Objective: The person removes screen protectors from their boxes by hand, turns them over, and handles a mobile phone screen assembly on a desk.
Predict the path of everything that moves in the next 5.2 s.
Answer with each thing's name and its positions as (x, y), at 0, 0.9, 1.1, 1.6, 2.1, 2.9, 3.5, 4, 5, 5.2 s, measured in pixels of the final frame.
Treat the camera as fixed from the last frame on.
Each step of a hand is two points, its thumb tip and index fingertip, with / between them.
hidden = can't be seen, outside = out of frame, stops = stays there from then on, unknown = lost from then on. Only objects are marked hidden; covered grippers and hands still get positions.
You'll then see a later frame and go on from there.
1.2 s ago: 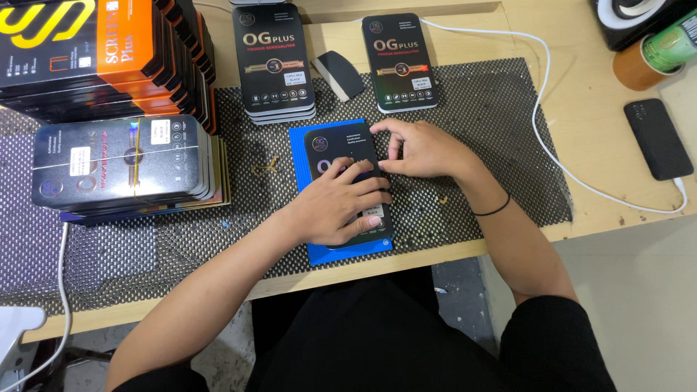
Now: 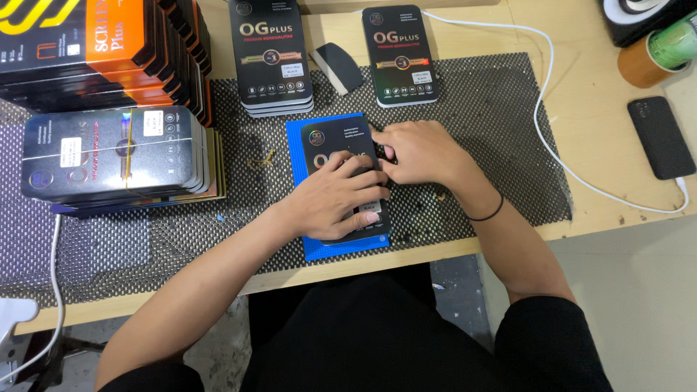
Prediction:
OG Plus clamshell box with white interior: (344, 180) (335, 180) (312, 183) (306, 190) (307, 189) (310, 193) (314, 195) (318, 195) stops
translucent blue film sheet: hidden (345, 178) (345, 178) (346, 179) (419, 156) stops
black screen protector with yellow OG Plus print: hidden hidden hidden hidden (347, 180) (347, 180) (353, 185) (357, 186) (356, 164) (324, 138)
left hand: (379, 217)/(383, 197) (322, 230)/(320, 198) (290, 180)/(274, 185) (323, 210)/(308, 137) (332, 198)/(306, 130) (342, 218)/(311, 134) (342, 222)/(316, 136) (341, 228)/(322, 137) (336, 151)/(326, 162) (299, 124)/(297, 133)
right hand: (382, 166)/(389, 161) (373, 163)/(383, 157) (377, 161)/(369, 143) (347, 147)/(342, 124) (417, 115)/(409, 86) (340, 143)/(344, 131) (341, 137)/(350, 133) (345, 140)/(351, 135) (360, 99)/(349, 111) (364, 105)/(355, 109)

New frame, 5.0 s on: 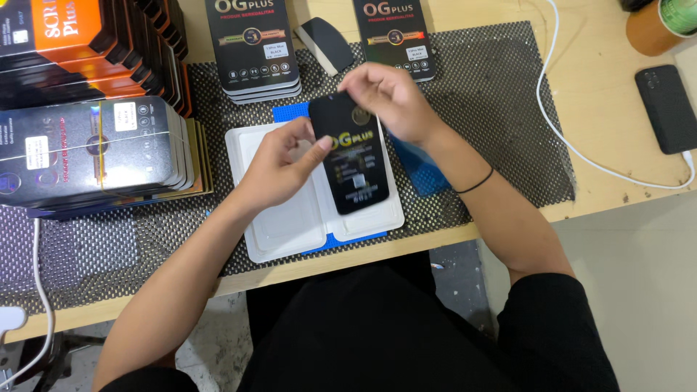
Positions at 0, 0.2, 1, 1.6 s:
OG Plus clamshell box with white interior: (315, 187) (315, 187) (349, 134) (420, 56)
black screen protector with yellow OG Plus print: (350, 154) (313, 127) (246, 88) (300, 119)
left hand: (328, 139)/(318, 151) (286, 112)/(284, 121) (206, 85)/(211, 98) (265, 100)/(265, 119)
right hand: (351, 81)/(341, 95) (356, 88)/(347, 92) (392, 73)/(391, 66) (492, 33)/(494, 34)

